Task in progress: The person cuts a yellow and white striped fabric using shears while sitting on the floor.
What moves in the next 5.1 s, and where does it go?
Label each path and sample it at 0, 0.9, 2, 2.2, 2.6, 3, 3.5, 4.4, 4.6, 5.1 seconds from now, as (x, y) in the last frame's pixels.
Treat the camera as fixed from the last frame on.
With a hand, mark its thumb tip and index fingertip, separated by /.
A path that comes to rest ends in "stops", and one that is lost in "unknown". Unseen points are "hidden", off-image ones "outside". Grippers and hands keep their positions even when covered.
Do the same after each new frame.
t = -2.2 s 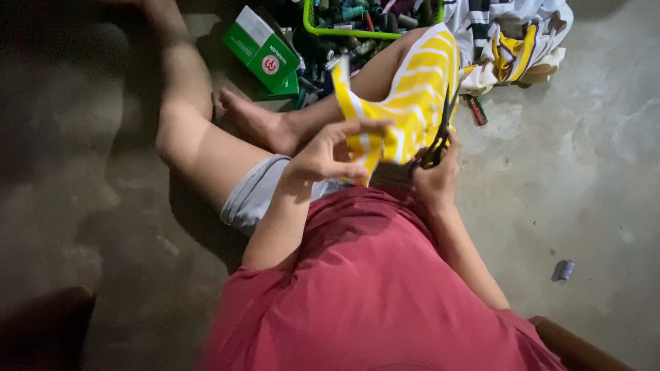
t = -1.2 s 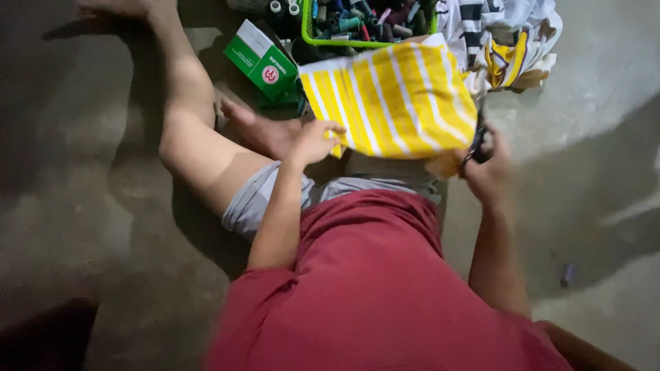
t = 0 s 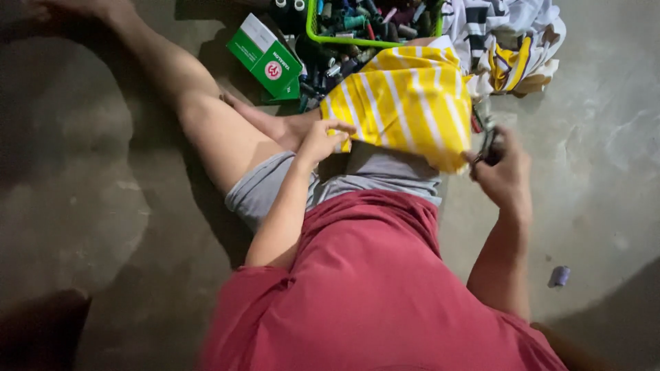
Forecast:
yellow and white striped fabric: (405, 103) (416, 105) (413, 106) (413, 106) (412, 106) (412, 103) (413, 104) (409, 115) (429, 158) (445, 91)
black shears: (487, 139) (388, 164) (385, 161) (385, 161) (382, 161) (381, 160) (382, 163) (475, 146) (560, 154) (607, 131)
left hand: (348, 135)/(355, 129) (370, 113)/(374, 80) (378, 139)/(380, 84) (379, 140)/(379, 83) (384, 144)/(379, 75) (384, 147)/(376, 76) (380, 145)/(369, 73) (369, 130)/(388, 113) (367, 151)/(389, 133) (367, 81)/(380, 37)
right hand: (465, 153)/(487, 128) (386, 195)/(376, 164) (374, 186)/(372, 155) (375, 186)/(372, 159) (371, 190)/(370, 157) (369, 189)/(370, 157) (369, 191)/(371, 158) (445, 159)/(470, 126) (495, 169)/(534, 149) (557, 126)/(626, 98)

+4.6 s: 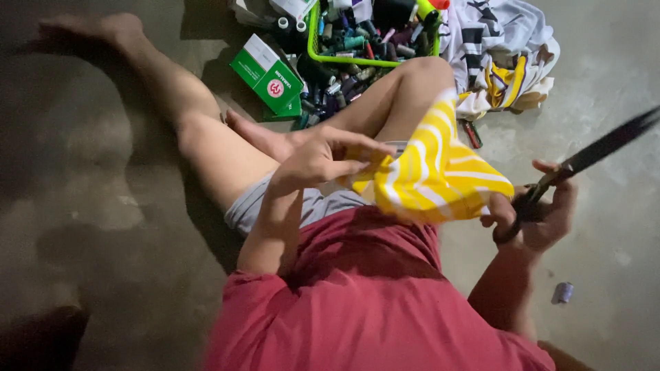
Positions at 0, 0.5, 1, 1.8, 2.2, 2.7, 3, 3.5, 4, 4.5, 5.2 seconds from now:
yellow and white striped fabric: (431, 175) (447, 110) (411, 149) (418, 144) (417, 145) (416, 145) (416, 144) (406, 100) (397, 32) outside outside
black shears: (562, 172) (608, 150) (466, 150) (392, 188) (386, 183) (386, 183) (385, 181) (385, 135) (384, 89) (382, 66) (382, 66)
left hand: (369, 168)/(392, 150) (369, 100)/(383, 59) (362, 162)/(362, 146) (379, 140)/(382, 93) (381, 152)/(387, 96) (386, 150)/(389, 97) (385, 157)/(388, 95) (379, 96)/(390, 32) (376, 36)/outside (374, 7)/outside (374, 2)/outside
right hand: (497, 186)/(536, 167) (558, 144)/(626, 118) (437, 173)/(459, 149) (391, 222)/(374, 188) (377, 213)/(369, 182) (373, 213)/(366, 183) (371, 209)/(366, 180) (368, 162)/(371, 142) (365, 120)/(371, 97) (366, 96)/(373, 68) (361, 99)/(370, 69)

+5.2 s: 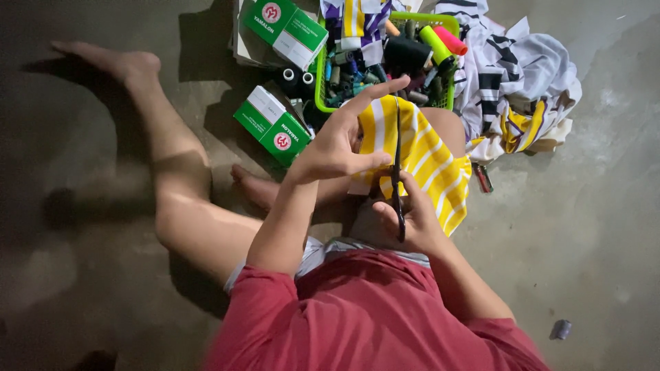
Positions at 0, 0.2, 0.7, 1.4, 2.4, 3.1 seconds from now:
yellow and white striped fabric: (416, 158) (413, 160) (406, 176) (417, 179) (416, 181) (414, 192)
black shears: (397, 172) (396, 196) (433, 206) (399, 210) (389, 201) (390, 212)
left hand: (393, 159)/(405, 73) (388, 144)/(393, 79) (357, 159)/(363, 136) (372, 165)/(392, 112) (381, 174)/(393, 108) (380, 190)/(394, 126)
right hand: (376, 207)/(384, 173) (377, 224)/(393, 192) (404, 210)/(431, 192) (386, 241)/(380, 203) (377, 235)/(375, 199) (376, 242)/(375, 211)

